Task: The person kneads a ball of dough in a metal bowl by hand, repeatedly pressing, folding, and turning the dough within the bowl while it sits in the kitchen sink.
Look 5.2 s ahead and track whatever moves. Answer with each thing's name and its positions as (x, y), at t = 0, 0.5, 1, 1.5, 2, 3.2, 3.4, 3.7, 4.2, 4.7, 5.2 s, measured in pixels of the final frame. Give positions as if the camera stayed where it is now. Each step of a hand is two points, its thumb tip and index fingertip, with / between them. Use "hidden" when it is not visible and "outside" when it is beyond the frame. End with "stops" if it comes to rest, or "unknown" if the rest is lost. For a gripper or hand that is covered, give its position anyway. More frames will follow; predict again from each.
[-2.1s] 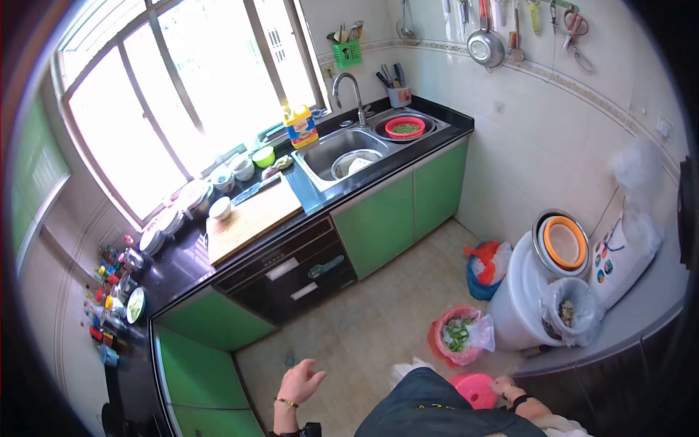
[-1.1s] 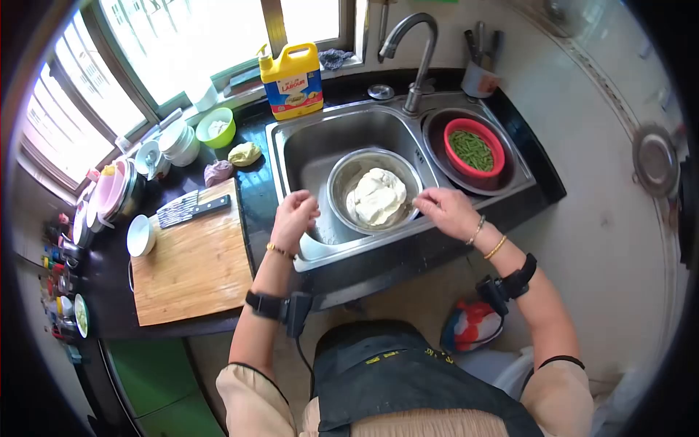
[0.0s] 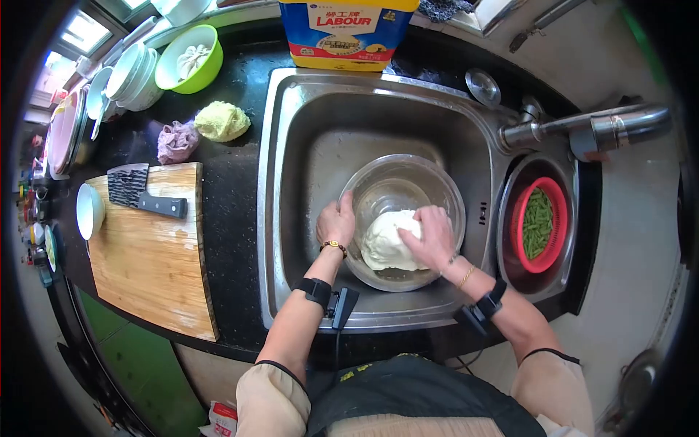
white dough ball: (395, 240) (395, 247) (395, 236) (392, 223) (402, 232) (403, 235) (402, 232) (401, 227) (398, 228) (398, 246) (394, 247)
right hand: (405, 228)/(418, 222) (394, 252)/(406, 258) (388, 223)/(396, 231) (388, 190)/(394, 191) (354, 243)/(364, 234) (376, 221)/(388, 227) (373, 213)/(384, 219) (367, 201)/(378, 208) (394, 200)/(409, 192) (408, 263)/(431, 241) (404, 281)/(417, 258)

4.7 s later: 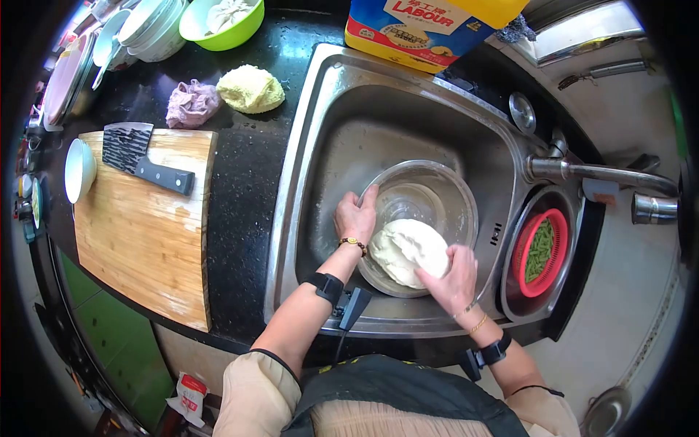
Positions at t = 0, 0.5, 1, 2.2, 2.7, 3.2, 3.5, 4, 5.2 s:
white dough ball: (410, 252) (401, 253) (404, 244) (394, 238) (428, 241) (399, 242) (400, 238) (402, 232) (417, 244)
right hand: (421, 273)/(448, 255) (413, 289)/(430, 269) (389, 269)/(401, 256) (371, 210)/(380, 193) (443, 232)/(460, 219) (378, 257)/(374, 238) (366, 245)/(366, 232) (363, 227)/(369, 210) (406, 242)/(416, 238)

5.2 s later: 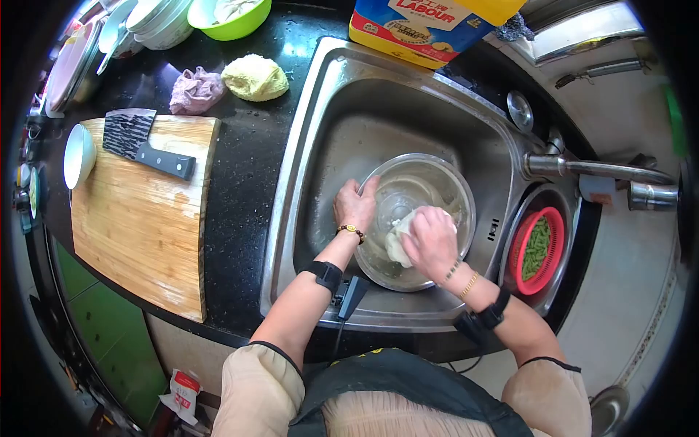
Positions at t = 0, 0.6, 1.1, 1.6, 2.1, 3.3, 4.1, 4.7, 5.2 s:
white dough ball: (415, 236) (412, 241) (406, 231) (406, 224) (403, 234) (405, 241) (399, 231) (405, 217) (408, 223)
right hand: (405, 234)/(415, 230) (401, 251)/(398, 239) (375, 230)/(377, 224) (363, 212)/(364, 197) (420, 200)/(416, 205) (418, 250)/(431, 236) (395, 222)/(397, 200) (416, 193)/(415, 180) (377, 187)/(390, 184)

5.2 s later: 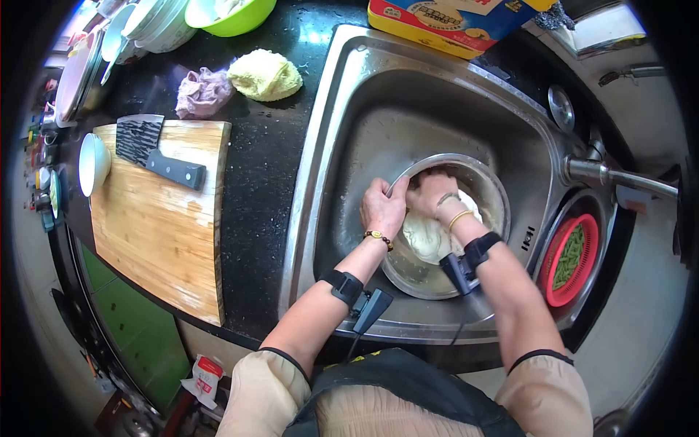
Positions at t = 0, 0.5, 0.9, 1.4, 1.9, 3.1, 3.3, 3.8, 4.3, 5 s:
white dough ball: (439, 226) (451, 253) (444, 252) (440, 248) (440, 240) (448, 234) (449, 227) (473, 239) (459, 235) (452, 226)
right hand: (407, 187)/(421, 183) (441, 272)/(455, 267) (435, 269)/(437, 258) (436, 258)/(443, 255) (428, 239)/(433, 235) (423, 210)/(427, 207) (387, 238)/(391, 230) (448, 276)/(460, 274) (452, 254)/(455, 234) (424, 230)/(428, 222)

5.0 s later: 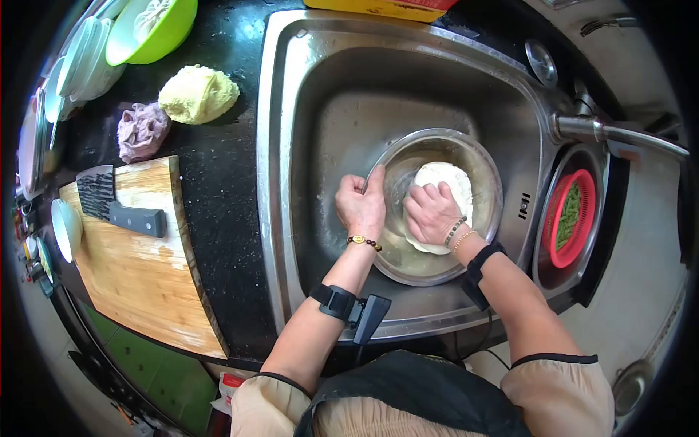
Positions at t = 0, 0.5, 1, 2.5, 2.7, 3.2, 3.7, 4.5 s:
white dough ball: (440, 206) (433, 201) (434, 213) (418, 247) (420, 245) (422, 228) (425, 212) (435, 217)
right hand: (411, 216)/(414, 208) (391, 205)/(396, 198) (413, 189)/(420, 172) (399, 267)/(391, 243) (403, 265)/(390, 245) (401, 247)/(390, 232) (413, 216)/(399, 196) (382, 227)/(386, 213)

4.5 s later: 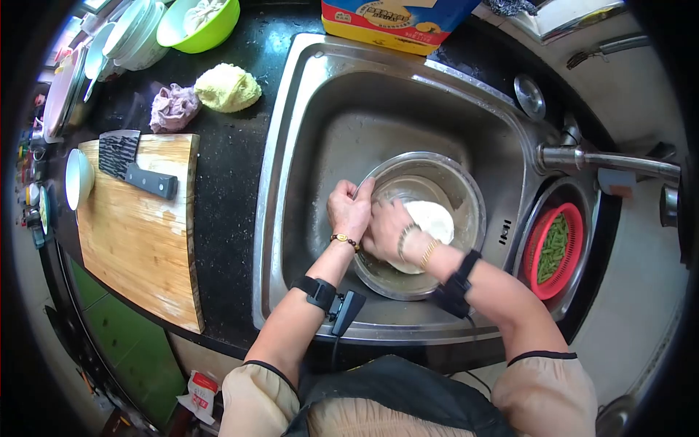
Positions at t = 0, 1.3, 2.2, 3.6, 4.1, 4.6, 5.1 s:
white dough ball: (418, 234) (418, 239) (416, 223) (398, 255) (401, 255) (405, 249) (409, 241)
right hand: (367, 237)/(373, 225) (408, 263)/(401, 241) (384, 224)/(392, 213) (416, 286)/(423, 265) (415, 293)/(428, 280) (408, 285)/(415, 279) (423, 263)/(422, 263)

